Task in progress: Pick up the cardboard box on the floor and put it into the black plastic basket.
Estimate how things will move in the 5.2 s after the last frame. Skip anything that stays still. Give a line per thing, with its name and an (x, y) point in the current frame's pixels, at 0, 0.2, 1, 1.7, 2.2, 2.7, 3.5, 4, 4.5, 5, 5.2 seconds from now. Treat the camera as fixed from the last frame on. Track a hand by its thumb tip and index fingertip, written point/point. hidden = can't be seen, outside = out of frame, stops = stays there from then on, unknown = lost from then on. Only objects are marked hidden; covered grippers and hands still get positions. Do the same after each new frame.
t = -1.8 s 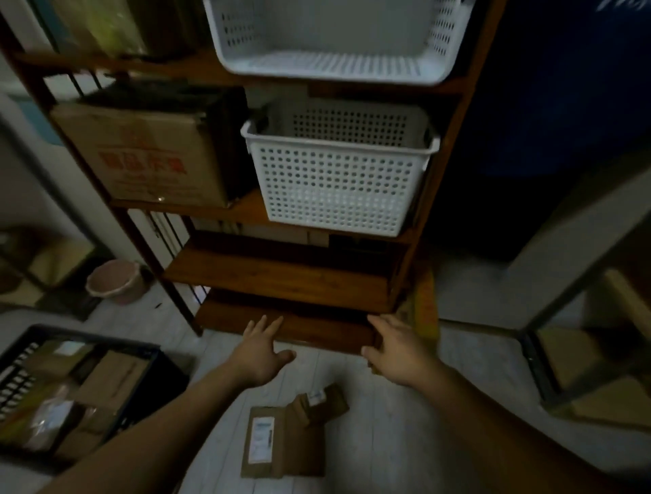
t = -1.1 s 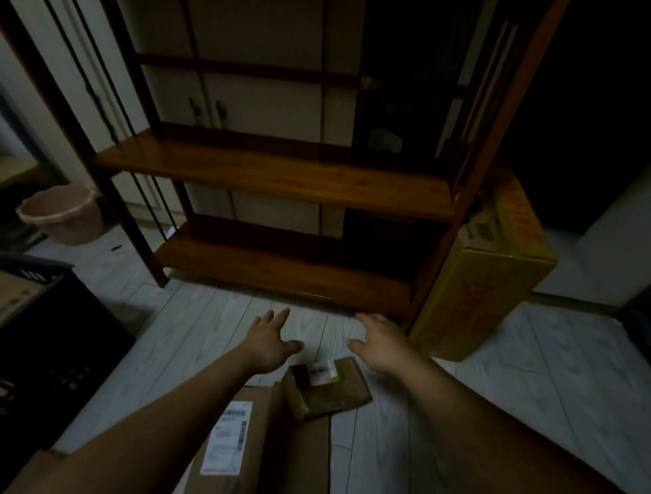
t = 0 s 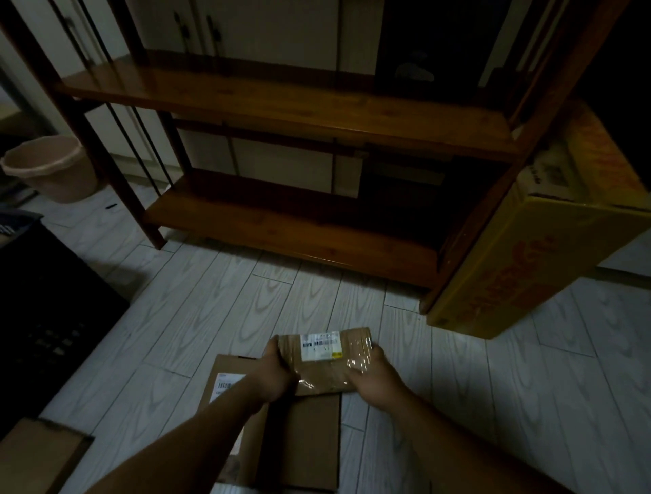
small glossy taped box with white and yellow label: (324, 360) (317, 324) hidden hidden hidden hidden hidden outside outside outside outside
left hand: (303, 376)/(282, 335) (291, 319)/(281, 294) unknown
right hand: (345, 370)/(359, 345) (346, 334)/(357, 319) unknown

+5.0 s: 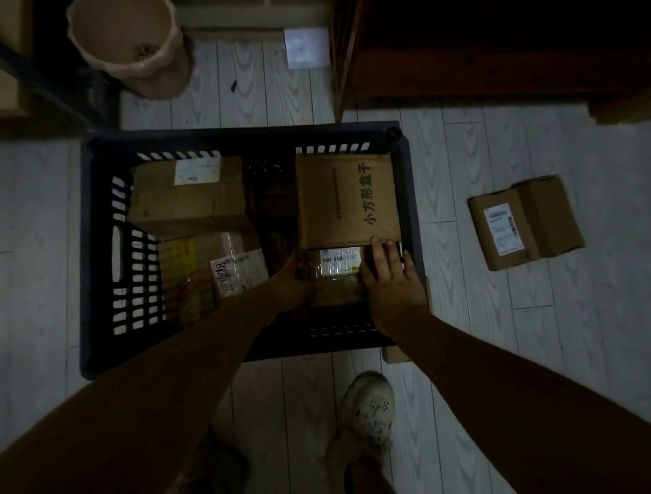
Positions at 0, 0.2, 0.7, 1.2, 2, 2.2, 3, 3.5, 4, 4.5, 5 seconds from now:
small glossy taped box with white and yellow label: (337, 275) (352, 279) stops
plain flat cardboard box: (550, 216) (550, 216) (550, 216) (550, 216) (550, 216) (550, 216) (550, 216) (550, 216) (550, 214) (615, 194) outside
left hand: (327, 289)/(309, 249) (308, 285)/(292, 247) unknown

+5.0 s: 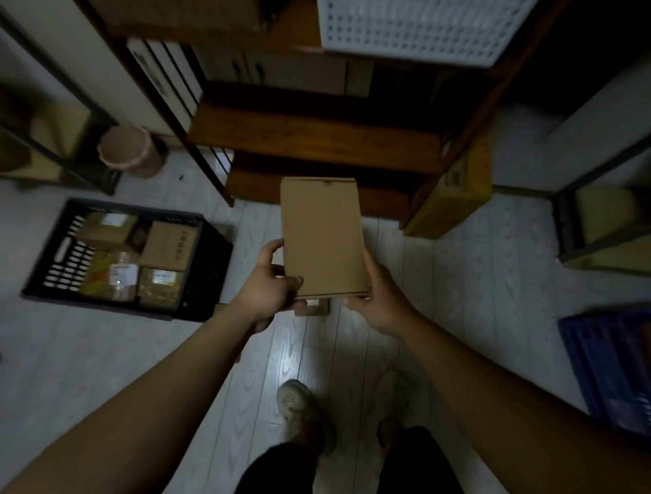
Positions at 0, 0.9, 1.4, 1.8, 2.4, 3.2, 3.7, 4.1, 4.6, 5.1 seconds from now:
plain flat cardboard box: (323, 237) (117, 300) outside outside outside outside (99, 268) (107, 266) (101, 268) (103, 271)
left hand: (297, 278)/(288, 238) outside unknown
right hand: (338, 297)/(360, 239) (265, 456)/(322, 269) outside outside outside outside (96, 288)/(109, 273) (105, 285)/(123, 277) (106, 283)/(119, 264) outside/(3, 249)

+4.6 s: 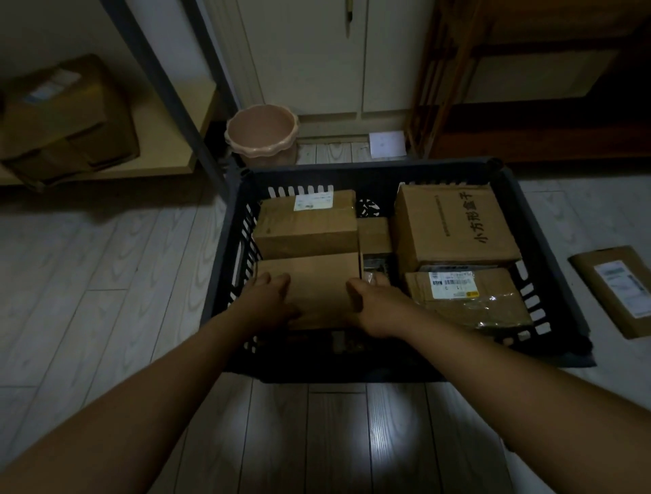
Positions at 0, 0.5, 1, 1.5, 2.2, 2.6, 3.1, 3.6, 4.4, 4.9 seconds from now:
plain flat cardboard box: (308, 290) (322, 295) stops
flat cardboard box with large shipping label: (620, 289) (620, 289) (620, 289) (620, 289) (620, 289) (620, 289) (620, 289) (620, 289) (619, 246) outside
right hand: (346, 313)/(348, 276) outside unknown

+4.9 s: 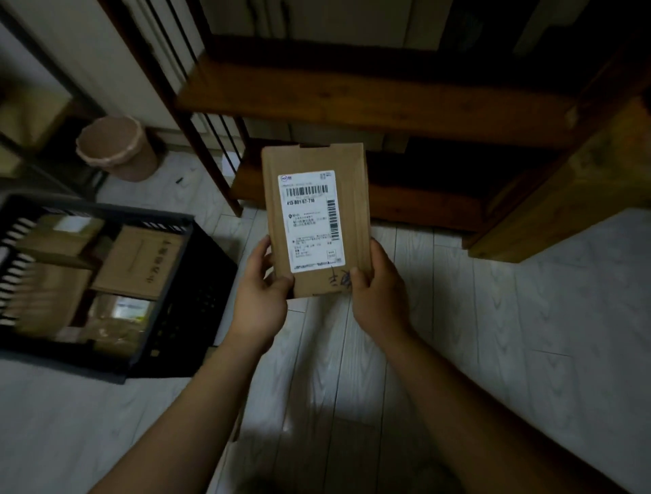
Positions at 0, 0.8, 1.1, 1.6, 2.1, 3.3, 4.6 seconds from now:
flat cardboard box with large shipping label: (316, 220) hidden hidden hidden hidden outside (43, 286)

